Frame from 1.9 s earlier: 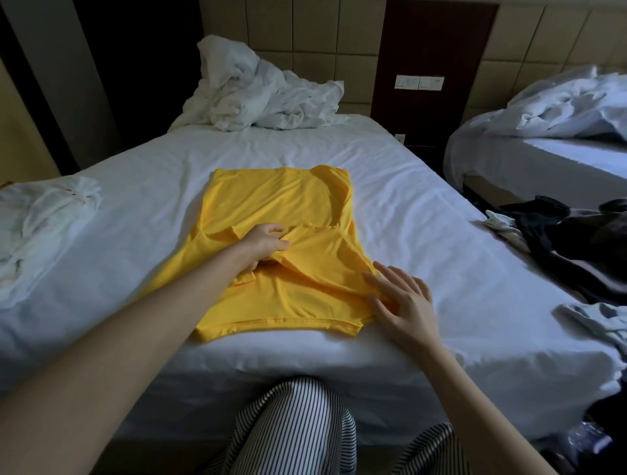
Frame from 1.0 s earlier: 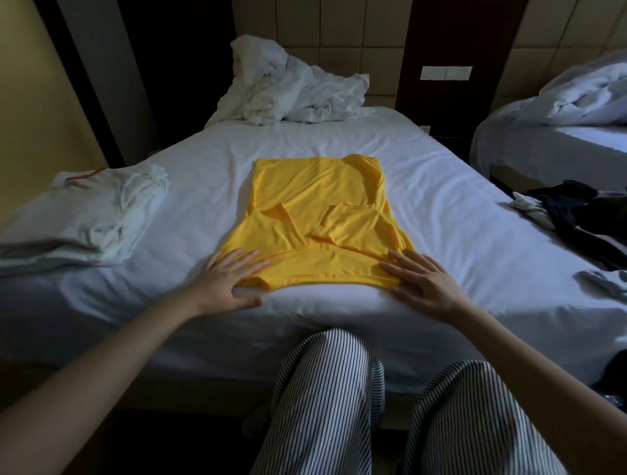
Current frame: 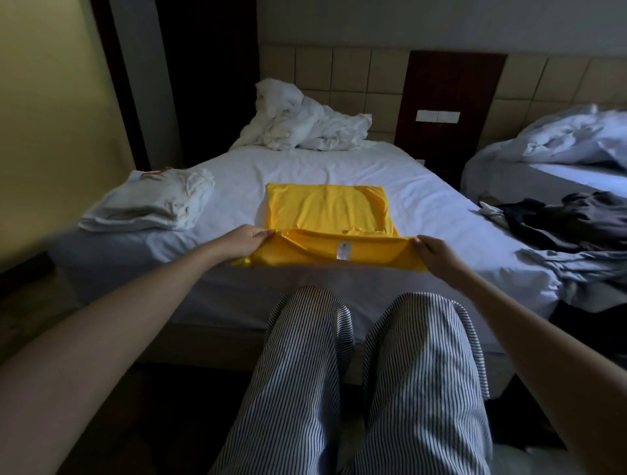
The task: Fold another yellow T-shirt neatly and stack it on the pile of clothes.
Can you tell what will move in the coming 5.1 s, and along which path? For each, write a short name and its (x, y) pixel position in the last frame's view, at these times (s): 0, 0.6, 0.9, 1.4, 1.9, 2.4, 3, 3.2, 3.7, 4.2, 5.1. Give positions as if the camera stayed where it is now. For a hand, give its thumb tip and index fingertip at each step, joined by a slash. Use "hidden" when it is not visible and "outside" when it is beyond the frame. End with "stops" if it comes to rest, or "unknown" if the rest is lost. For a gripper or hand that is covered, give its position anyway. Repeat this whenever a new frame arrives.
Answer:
yellow T-shirt: (328, 227) (333, 251) (335, 237) (328, 241) (326, 249) (325, 228) (328, 218) (326, 222) stops
left hand: (273, 229)/(275, 237) (264, 221)/(264, 229) (270, 185)/(264, 198) (282, 193)/(278, 197) (278, 194)/(272, 197) (258, 211)/(255, 212) (259, 229)/(250, 242) (245, 236)/(236, 250) (252, 242)/(240, 247) (251, 241)/(239, 247) (259, 230)/(256, 225)
right hand: (412, 240)/(410, 254) (413, 226)/(405, 233) (399, 187)/(395, 196) (368, 194)/(367, 197) (374, 197)/(370, 198) (392, 212)/(392, 221) (401, 235)/(400, 244) (404, 244)/(406, 249) (399, 248)/(410, 246) (413, 241)/(421, 260) (415, 253)/(418, 249)

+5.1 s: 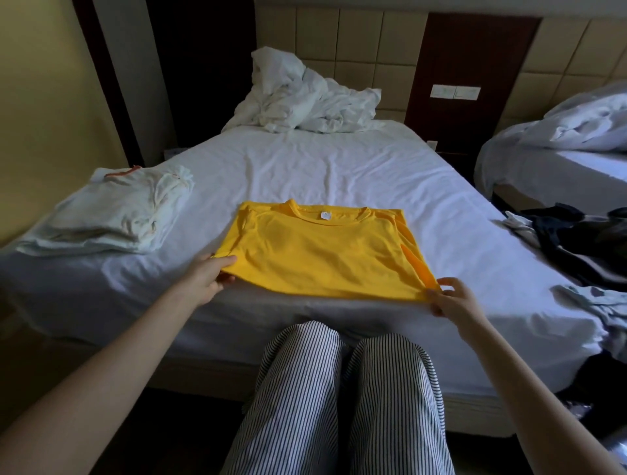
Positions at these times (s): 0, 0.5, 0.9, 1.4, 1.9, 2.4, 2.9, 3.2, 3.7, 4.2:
yellow T-shirt: (323, 253) (369, 229) (390, 244) (392, 249) (383, 256) (386, 249) (383, 251) (382, 250) (379, 251) (370, 253)
left hand: (237, 259)/(232, 255) (413, 241)/(407, 235) (425, 290)/(424, 274) (389, 265)/(384, 263) (392, 212)/(382, 211) (367, 189)/(362, 176) (380, 238)/(380, 225) (399, 228)/(388, 215) (362, 250)/(352, 232) (346, 233)/(343, 232)
right hand: (428, 290)/(432, 284) (432, 293)/(423, 281) (425, 267)/(426, 289) (431, 286)/(433, 291) (442, 288)/(441, 288) (446, 290)/(444, 289) (372, 280)/(375, 273) (372, 280)/(374, 269) (402, 231)/(417, 238) (381, 231)/(392, 240)

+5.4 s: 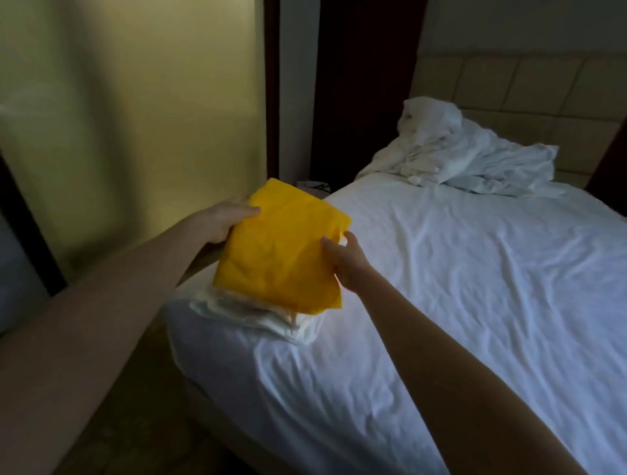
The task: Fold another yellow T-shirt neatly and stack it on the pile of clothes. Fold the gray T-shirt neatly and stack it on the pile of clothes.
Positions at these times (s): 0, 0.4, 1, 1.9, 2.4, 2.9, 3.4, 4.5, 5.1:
yellow T-shirt: (284, 249) (286, 258) (291, 267) (289, 274) (462, 284) stops
left hand: (270, 213)/(254, 199) (285, 269)/(282, 250) (325, 250)/(310, 234) (268, 268)/(265, 257) (439, 329)/(432, 309) outside outside outside (497, 313)/(485, 292)
right hand: (319, 239)/(337, 233) (265, 291)/(281, 264) (277, 299)/(293, 272) (293, 310)/(298, 286) (497, 358)/(479, 341) outside outside outside outside

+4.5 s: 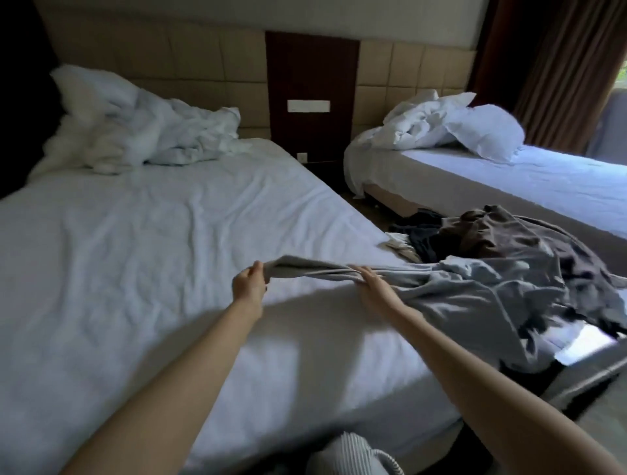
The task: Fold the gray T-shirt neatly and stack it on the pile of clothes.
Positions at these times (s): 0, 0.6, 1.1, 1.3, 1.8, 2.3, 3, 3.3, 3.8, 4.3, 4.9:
gray printed T-shirt: (475, 299) (311, 306) (332, 319) (327, 327) (350, 338) (339, 331) (315, 356) (321, 363) (269, 393) (261, 386) (80, 347)
left hand: (259, 261)/(269, 270) (136, 292)/(124, 277) (308, 351)/(306, 340) (299, 375)/(292, 370) (352, 303)/(351, 293) (292, 264)/(293, 263) (329, 311)/(342, 306) (302, 243)/(310, 244) (249, 275)/(223, 275) (218, 288)/(227, 301) outside/(26, 75)
right hand: (356, 282)/(346, 263) (256, 302)/(269, 276) (300, 418)/(303, 413) (321, 378)/(320, 364) (390, 347)/(397, 356) (414, 306)/(438, 284) (390, 339)/(392, 326) (344, 266)/(337, 239) (257, 236)/(239, 212) (288, 209)/(285, 217) (274, 94)/(272, 121)

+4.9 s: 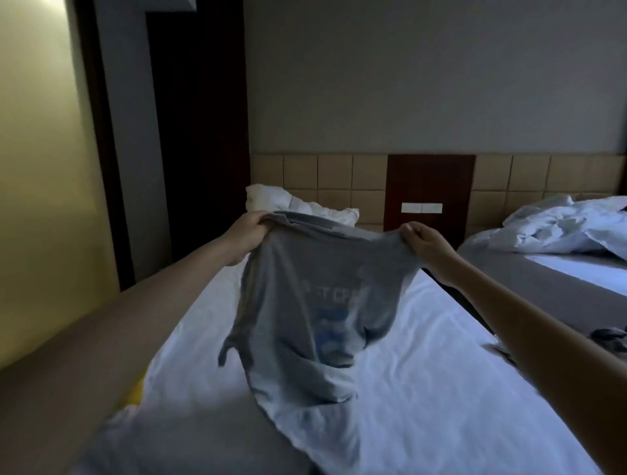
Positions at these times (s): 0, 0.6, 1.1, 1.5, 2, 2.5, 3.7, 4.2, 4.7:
gray printed T-shirt: (318, 328) (308, 272) (303, 315) (288, 346) (289, 344) (313, 319) (337, 332) (338, 330) (334, 268)
left hand: (281, 217)/(290, 218) (242, 167)/(246, 178) (258, 229)/(243, 227) (247, 274)/(234, 276) (236, 274)/(241, 275) (265, 254)/(256, 256) (261, 315)/(261, 306) (279, 284)/(271, 280) (282, 248)/(283, 248)
right hand: (398, 225)/(394, 239) (382, 182)/(385, 182) (388, 236)/(398, 227) (362, 273)/(362, 285) (358, 287)/(361, 284) (393, 267)/(389, 246) (412, 310)/(413, 297) (388, 276)/(389, 265) (389, 246)/(382, 232)

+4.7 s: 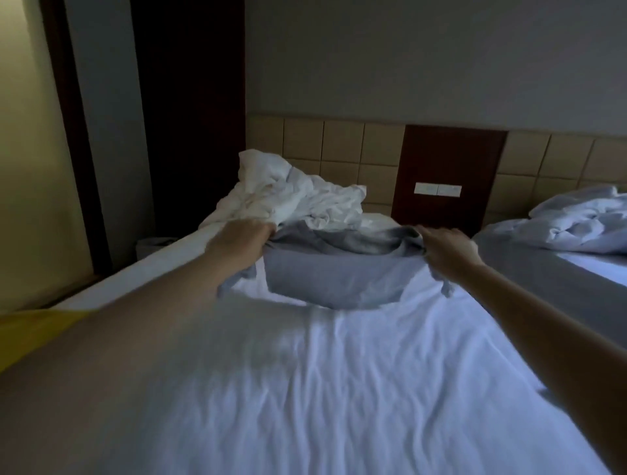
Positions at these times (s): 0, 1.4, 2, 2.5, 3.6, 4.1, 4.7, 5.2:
gray printed T-shirt: (338, 272) (334, 467) outside outside outside outside (338, 457) (341, 450)
left hand: (262, 237)/(265, 236) outside outside outside outside outside/(265, 442) outside outside/(525, 449)
right hand: (423, 244)/(413, 223) outside outside outside outside outside outside outside

